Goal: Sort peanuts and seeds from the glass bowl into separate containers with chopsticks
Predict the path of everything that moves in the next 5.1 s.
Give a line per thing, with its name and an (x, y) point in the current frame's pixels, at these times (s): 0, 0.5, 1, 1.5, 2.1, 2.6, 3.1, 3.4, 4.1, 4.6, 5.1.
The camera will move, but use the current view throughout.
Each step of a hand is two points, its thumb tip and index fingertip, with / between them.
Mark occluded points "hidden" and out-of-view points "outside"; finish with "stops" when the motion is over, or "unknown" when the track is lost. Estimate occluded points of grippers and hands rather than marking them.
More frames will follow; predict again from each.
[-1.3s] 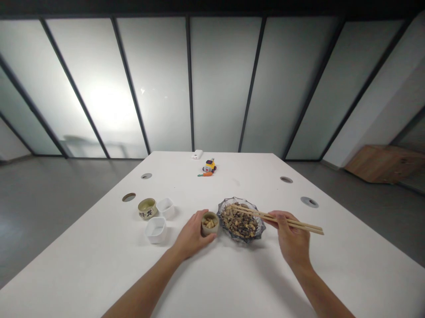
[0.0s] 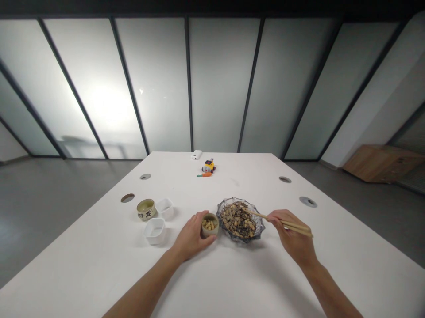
pair of wooden chopsticks: (280, 222) (277, 219) (266, 226) (276, 222) (280, 219) (272, 226) (275, 223) (265, 226) (267, 225) (275, 223) (276, 223)
right hand: (271, 216)/(268, 221) (269, 213)/(267, 217) (267, 217)/(260, 222) (266, 217)/(264, 220) (273, 210)/(269, 214) (262, 220)/(256, 220) (266, 217)/(263, 222) (258, 222)/(254, 224) (258, 221)/(256, 224) (268, 217)/(263, 219) (270, 215)/(263, 219)

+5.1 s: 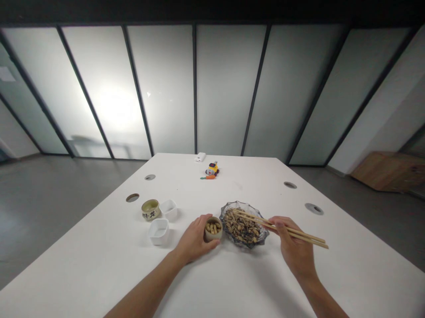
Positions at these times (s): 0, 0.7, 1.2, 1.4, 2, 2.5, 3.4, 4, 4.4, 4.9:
pair of wooden chopsticks: (282, 229) (269, 228) (274, 227) (267, 228) (265, 230) (271, 229) (298, 230) (281, 235) (289, 229) (294, 228)
right hand: (275, 220)/(268, 224) (264, 223)/(261, 225) (273, 220)/(265, 223) (269, 223)/(260, 226) (259, 226)/(255, 227) (273, 222)/(265, 226) (293, 219)/(286, 228) (279, 228)/(269, 231) (286, 219)/(280, 229) (288, 219)/(283, 223)

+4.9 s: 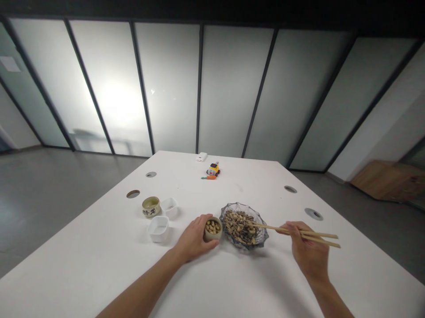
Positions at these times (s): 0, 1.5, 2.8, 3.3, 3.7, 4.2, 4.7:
pair of wooden chopsticks: (294, 232) (289, 232) (275, 229) (284, 233) (289, 236) (280, 233) (285, 234)
right hand: (288, 223)/(283, 227) (282, 225)/(278, 231) (269, 224)/(264, 227) (273, 228)/(269, 232) (277, 228)/(274, 233) (271, 229)/(269, 232) (276, 227)/(271, 228)

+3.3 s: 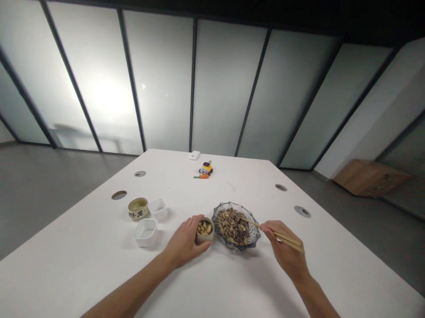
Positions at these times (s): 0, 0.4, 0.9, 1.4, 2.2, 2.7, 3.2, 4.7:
pair of wooden chopsticks: (276, 233) (280, 236) (272, 233) (277, 234) (283, 237) (272, 237) (270, 235) (281, 236)
right hand: (265, 228)/(261, 232) (269, 229)/(266, 234) (263, 230)/(261, 232) (268, 228)/(263, 229) (276, 232)/(269, 235) (263, 233)/(260, 237) (262, 233)/(259, 236) (277, 229)/(268, 231)

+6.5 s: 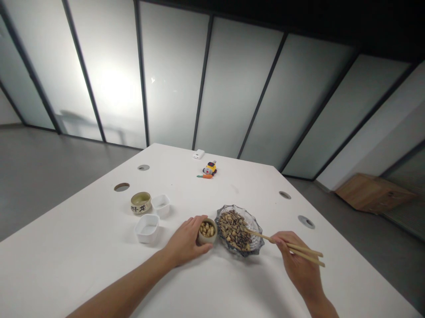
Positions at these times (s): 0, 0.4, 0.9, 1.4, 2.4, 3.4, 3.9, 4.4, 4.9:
pair of wooden chopsticks: (284, 243) (285, 245) (285, 245) (286, 247) (285, 247) (267, 247) (278, 248) (277, 247) (269, 248)
right hand: (275, 237)/(271, 242) (274, 238)/(271, 244) (276, 239)/(272, 245) (275, 239)/(273, 246) (275, 241)/(273, 246) (270, 243)/(260, 241) (274, 238)/(267, 246) (271, 237)/(265, 244) (268, 246)/(259, 244)

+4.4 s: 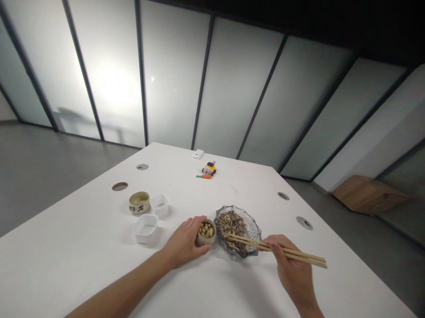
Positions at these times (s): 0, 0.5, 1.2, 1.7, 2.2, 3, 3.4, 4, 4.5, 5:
pair of wooden chopsticks: (276, 248) (268, 250) (283, 239) (289, 235) (262, 234) (271, 238) (275, 245) (278, 240) (270, 245) (281, 242)
right hand: (270, 238)/(264, 246) (268, 248)/(258, 246) (277, 227)/(272, 236) (280, 223)/(276, 233) (265, 227)/(255, 231) (264, 234)/(258, 234) (273, 232)/(264, 235) (271, 233)/(263, 232) (266, 234)/(258, 240) (273, 233)/(264, 235)

